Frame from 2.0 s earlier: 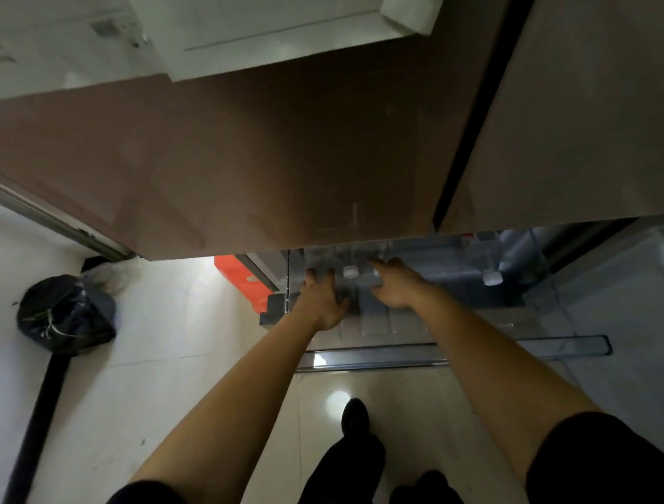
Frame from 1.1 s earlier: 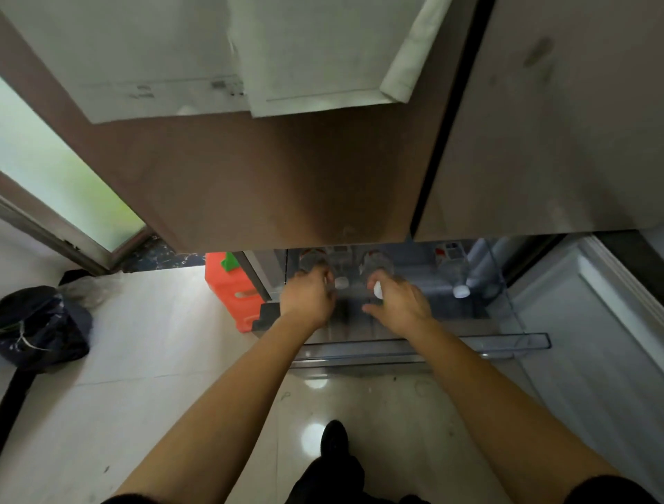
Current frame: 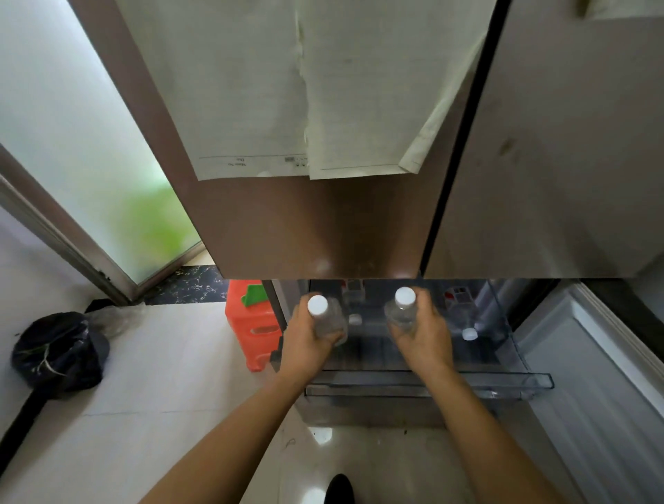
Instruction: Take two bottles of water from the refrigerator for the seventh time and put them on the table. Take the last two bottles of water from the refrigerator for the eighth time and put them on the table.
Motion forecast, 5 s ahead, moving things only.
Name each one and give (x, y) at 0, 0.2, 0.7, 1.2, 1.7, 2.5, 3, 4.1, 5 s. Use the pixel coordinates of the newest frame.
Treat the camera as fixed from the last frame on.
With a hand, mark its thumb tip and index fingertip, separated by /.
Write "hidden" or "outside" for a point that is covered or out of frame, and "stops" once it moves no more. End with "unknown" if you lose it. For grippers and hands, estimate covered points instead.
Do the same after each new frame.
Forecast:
clear water bottle with white cap: (326, 317) (317, 318) outside hidden hidden hidden hidden hidden hidden
clear water bottle with white cap: (402, 310) (398, 309) (224, 459) hidden hidden hidden hidden hidden hidden
left hand: (345, 331)/(323, 300) (341, 326)/(310, 292) outside unknown
right hand: (388, 320)/(406, 293) (385, 323)/(399, 288) (205, 482)/(217, 412) unknown

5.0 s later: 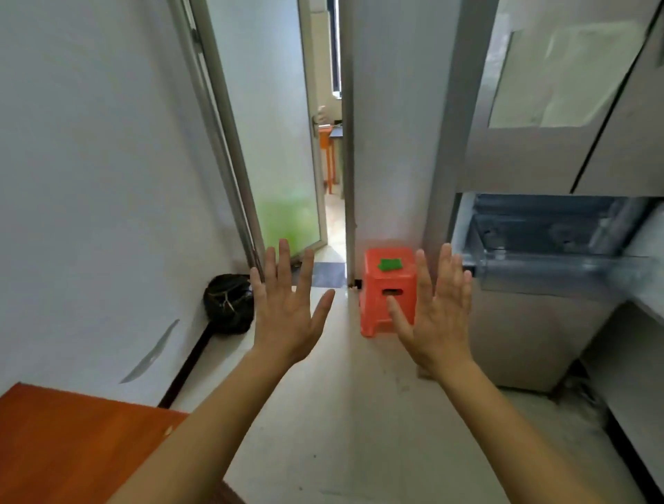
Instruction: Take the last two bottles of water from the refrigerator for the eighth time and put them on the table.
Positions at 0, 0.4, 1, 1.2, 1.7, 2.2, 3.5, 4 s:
clear water bottle with white cap: (491, 238) (491, 238) (491, 238) (491, 238) (491, 238) (491, 238) (522, 232) (521, 233)
clear water bottle with white cap: (565, 238) (565, 238) (565, 238) (565, 238) (565, 238) (565, 238) (586, 233) (583, 237)
left hand: (328, 290)/(305, 250) (473, 224)/(462, 194) (570, 228)/(556, 210) (561, 229)/(547, 212) (531, 251)/(513, 242) (520, 254)/(505, 246) (535, 230)/(522, 222) (533, 235)/(520, 221)
right hand: (391, 297)/(429, 249) (519, 245)/(559, 208) (614, 226)/(639, 208) (602, 224)/(617, 213) (569, 253)/(579, 250) (570, 269)/(574, 258) (580, 227)/(591, 227) (567, 245)/(581, 235)

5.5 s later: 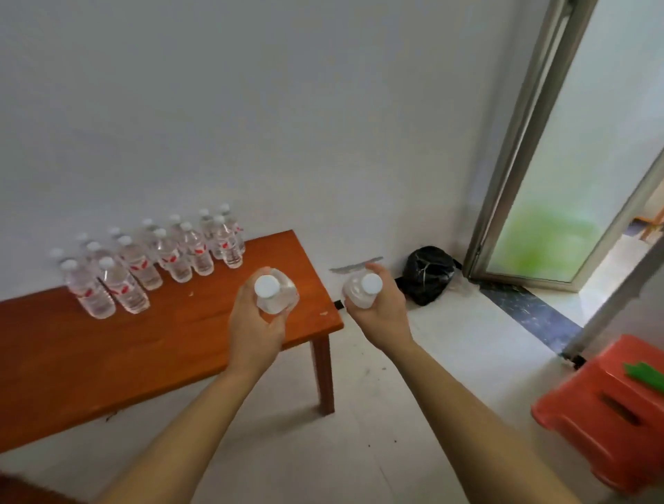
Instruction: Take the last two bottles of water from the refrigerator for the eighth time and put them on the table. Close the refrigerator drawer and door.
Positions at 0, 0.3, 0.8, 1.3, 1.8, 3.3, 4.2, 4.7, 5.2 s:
clear water bottle with white cap: (275, 293) (170, 285) (158, 247) (150, 257) (156, 280) (103, 220) hidden hidden hidden
clear water bottle with white cap: (362, 289) (244, 269) (205, 228) (189, 239) (184, 250) (131, 215) hidden hidden hidden
left hand: (295, 303)/(272, 269) (190, 296)/(161, 267) (171, 251)/(149, 230) (153, 257)/(141, 239) (149, 279)/(147, 262) (221, 173)/(217, 144) outside outside outside
right hand: (344, 300)/(363, 267) (237, 281)/(252, 249) (198, 235)/(207, 219) (182, 244)/(192, 233) (176, 252)/(188, 241) (265, 187)/(286, 155) unknown

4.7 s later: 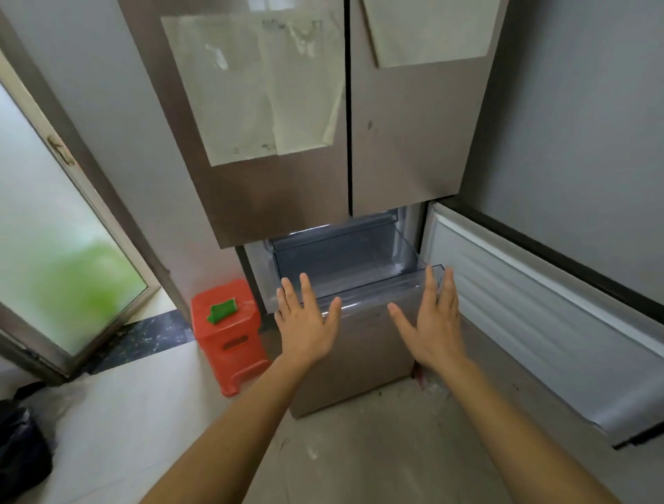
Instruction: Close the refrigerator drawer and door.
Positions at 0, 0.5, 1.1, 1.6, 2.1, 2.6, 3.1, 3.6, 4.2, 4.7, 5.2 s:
clear plastic refrigerator drawer: (351, 272) (351, 272) (351, 266) (344, 261) (340, 258) (329, 253) (329, 253) (329, 253) (329, 253) (329, 253) hidden
brown refrigerator door with white lining: (545, 317) (545, 317) (545, 317) (545, 317) (545, 317) (545, 317) (553, 321) (528, 312) (427, 336) (363, 272) (359, 266)
left hand: (338, 298)/(302, 273) (338, 282)/(299, 300) (321, 277)/(317, 283) (307, 272)/(302, 263) (323, 270)/(308, 260) (325, 267)/(314, 255) (437, 261)/(422, 254) (582, 318)/(560, 323) (417, 346)/(437, 355) (277, 311)/(277, 302) (254, 257)/(247, 254)
right hand: (390, 305)/(433, 265) (401, 282)/(406, 291) (388, 261)/(386, 263) (380, 250)/(387, 243) (358, 261)/(364, 243) (402, 260)/(408, 245) (522, 246)/(515, 234) outside (464, 335)/(466, 329) (317, 295)/(373, 272) (320, 259)/(353, 234)

